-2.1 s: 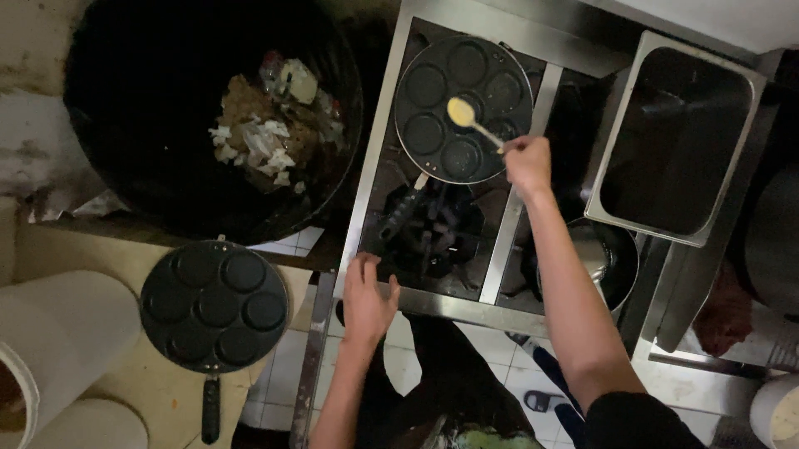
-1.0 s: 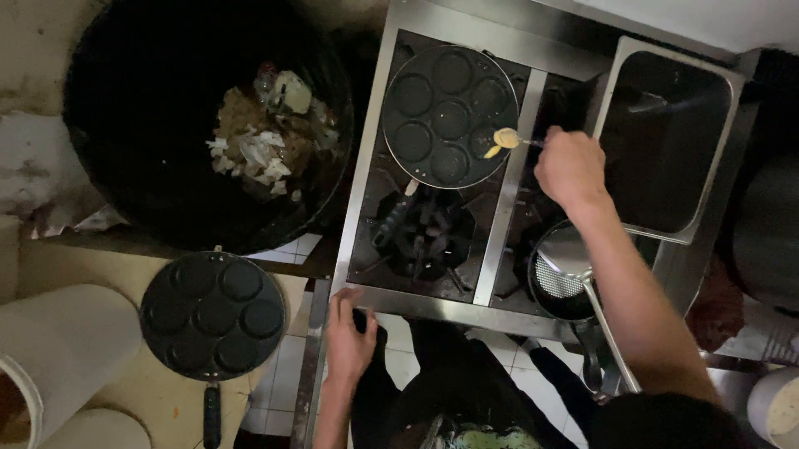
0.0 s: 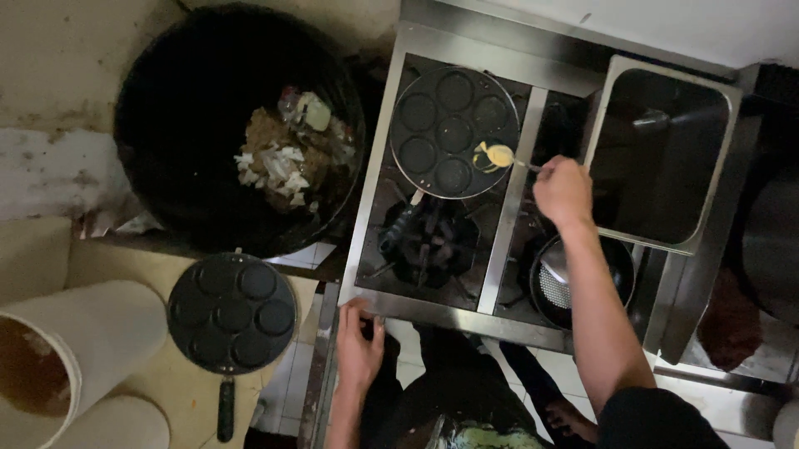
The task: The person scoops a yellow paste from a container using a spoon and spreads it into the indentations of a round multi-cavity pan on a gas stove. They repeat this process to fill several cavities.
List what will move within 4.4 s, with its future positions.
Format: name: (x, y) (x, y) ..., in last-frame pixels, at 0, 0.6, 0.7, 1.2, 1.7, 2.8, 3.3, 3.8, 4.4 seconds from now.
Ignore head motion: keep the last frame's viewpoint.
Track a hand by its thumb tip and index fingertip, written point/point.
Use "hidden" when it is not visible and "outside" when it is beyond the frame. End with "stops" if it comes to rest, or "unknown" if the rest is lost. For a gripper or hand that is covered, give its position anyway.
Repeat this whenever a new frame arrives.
metal spoon: (521, 163) (438, 165) (438, 169) (435, 164) (436, 167) (440, 186) (437, 153) (477, 152) (486, 150)
left hand: (378, 319)/(370, 301) (394, 258)/(377, 244) (394, 256)/(376, 240) (394, 250)/(382, 238) (391, 248)/(382, 239) (391, 252)/(383, 241) (393, 256)/(379, 241) (388, 278)/(375, 265) (380, 332)/(370, 319)
right hand: (546, 172)/(538, 174) (464, 203)/(462, 188) (462, 208)/(463, 196) (456, 203)/(462, 183) (458, 207)/(462, 192) (460, 230)/(459, 215) (464, 166)/(461, 174) (496, 166)/(488, 167) (503, 170)/(494, 169)

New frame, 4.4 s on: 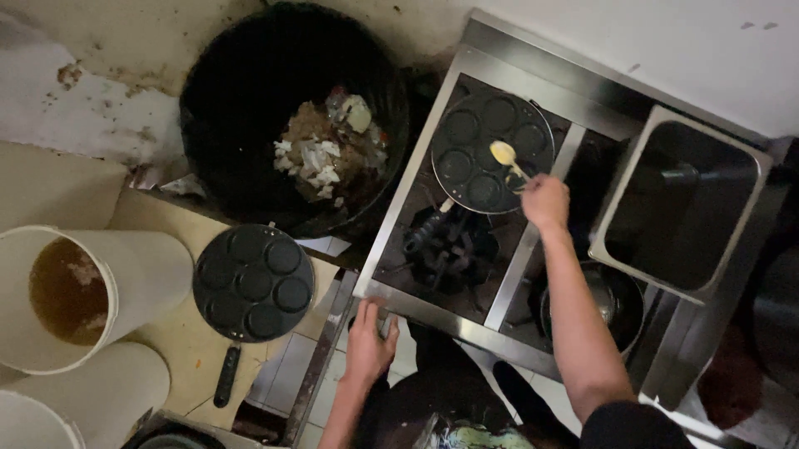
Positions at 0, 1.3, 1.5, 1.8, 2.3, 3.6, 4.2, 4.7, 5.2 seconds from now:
metal spoon: (517, 170) (470, 163) (483, 144) (477, 142) (479, 141) (512, 148) (535, 187) (547, 160) (546, 144)
left hand: (394, 322)/(387, 307) (398, 319)/(392, 301) (393, 325)/(385, 309) (383, 334)/(377, 320) (383, 326)/(378, 318) (376, 319)/(372, 307) (380, 316)/(375, 303) (375, 321)/(371, 313) (361, 322)/(357, 312)
right hand: (531, 189)/(522, 188) (489, 209)/(491, 193) (495, 185)/(498, 170) (488, 186)/(496, 162) (492, 185)/(496, 163) (529, 172)/(523, 173) (552, 217)/(544, 211) (561, 187)/(549, 184) (552, 167)/(547, 172)

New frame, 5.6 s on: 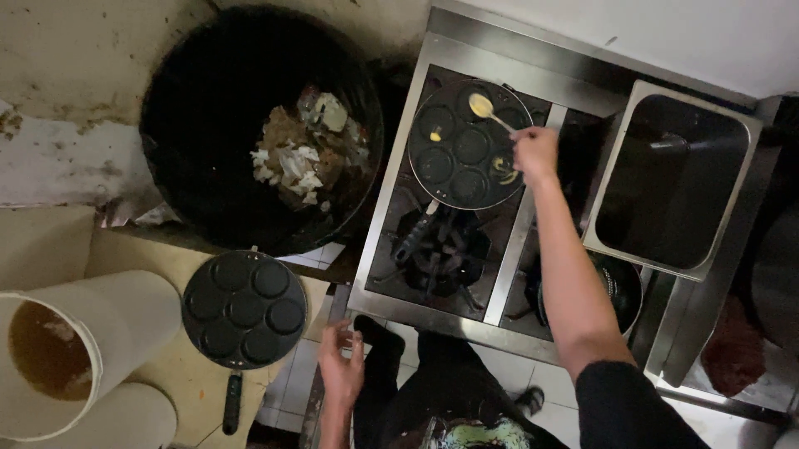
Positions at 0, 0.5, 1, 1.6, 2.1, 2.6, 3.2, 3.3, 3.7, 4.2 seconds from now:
metal spoon: (498, 120) (503, 136) (465, 122) (473, 139) (472, 116) (479, 130) (499, 92) (494, 89) (515, 125) (479, 182)
left hand: (357, 335)/(353, 324) (347, 341)/(342, 329) (350, 342)/(345, 331) (356, 334)/(352, 324) (356, 342)/(353, 330) (357, 343)/(352, 332) (357, 350)/(352, 337) (355, 352)/(350, 339) (358, 349)/(352, 338) (370, 354)/(365, 342)
right hand: (525, 143)/(509, 142) (521, 152)/(511, 148) (497, 108)/(491, 113) (495, 145)/(489, 146) (496, 126)/(485, 126) (505, 143)/(497, 146) (526, 82)/(523, 87) (528, 90)/(527, 91) (544, 140)/(538, 142) (502, 189)/(494, 183)

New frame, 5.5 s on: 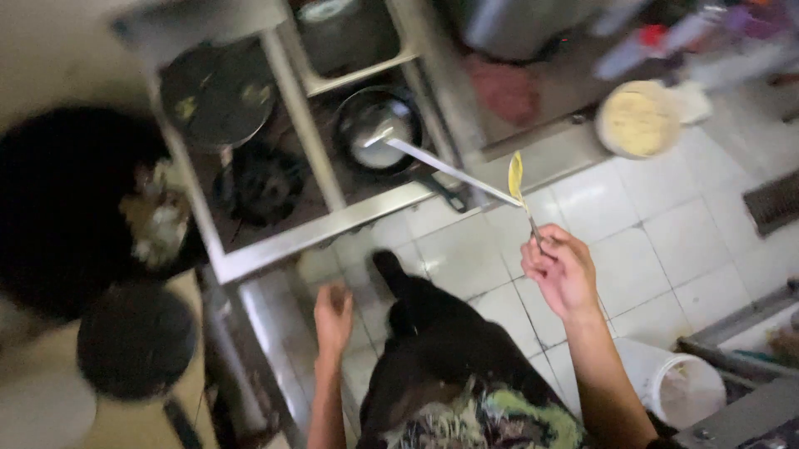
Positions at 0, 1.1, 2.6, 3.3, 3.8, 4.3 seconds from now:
metal spoon: (524, 206) outside outside outside outside outside
left hand: (348, 301)/(342, 290) (764, 131)/(757, 119) outside outside outside outside
right hand: (542, 245)/(534, 248) outside outside outside outside outside

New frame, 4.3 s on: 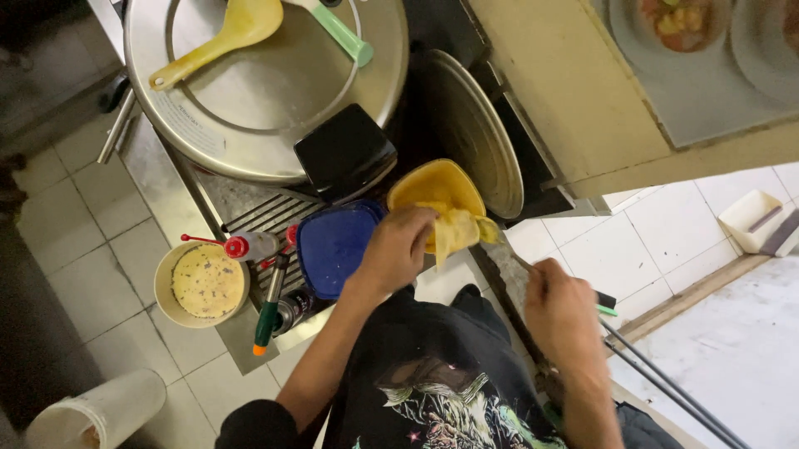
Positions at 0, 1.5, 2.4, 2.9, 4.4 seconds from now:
metal spoon: (513, 254) (492, 229) (460, 248) (469, 234) (459, 217)
plastic bag of yellow paste: (449, 228) (422, 225) (412, 237) (408, 236) (393, 209)
left hand: (429, 225)/(435, 217) (417, 216)/(409, 205) (391, 226)/(393, 224) (379, 224)/(383, 222) (394, 199)/(393, 192)
right hand: (535, 271)/(527, 275) (526, 245)/(514, 245) (501, 270)/(492, 266) (502, 246)/(487, 252) (485, 236)/(476, 238)

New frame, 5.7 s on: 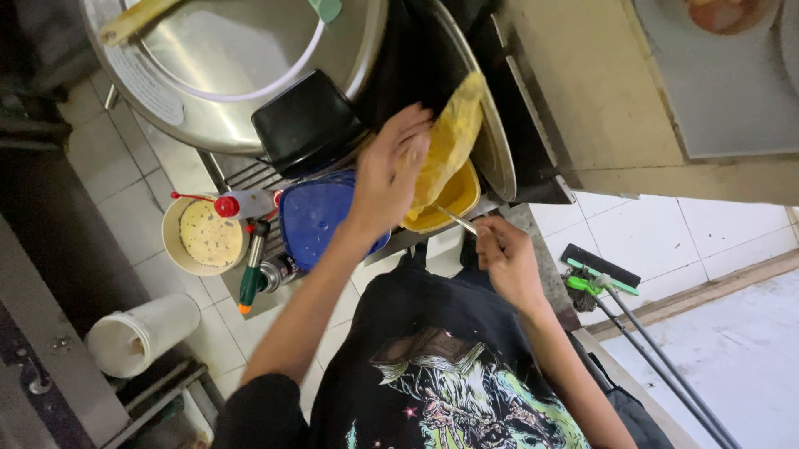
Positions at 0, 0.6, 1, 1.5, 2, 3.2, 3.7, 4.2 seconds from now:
metal spoon: (452, 217) (463, 211) (457, 211) (454, 229) (450, 280) outside outside outside
plastic bag of yellow paste: (447, 143) (446, 155) (443, 158) (450, 168) (450, 168) (450, 168) hidden hidden
left hand: (421, 139)/(422, 115) (402, 182)/(405, 175) (413, 181)/(416, 164) (412, 198)/(425, 188) (304, 237)/(357, 215) outside outside outside
right hand: (483, 230)/(468, 225) (499, 231)/(486, 229) (488, 233)/(475, 231) (497, 263)/(482, 255) (475, 338)/(465, 323) outside/(4, 310) outside outside

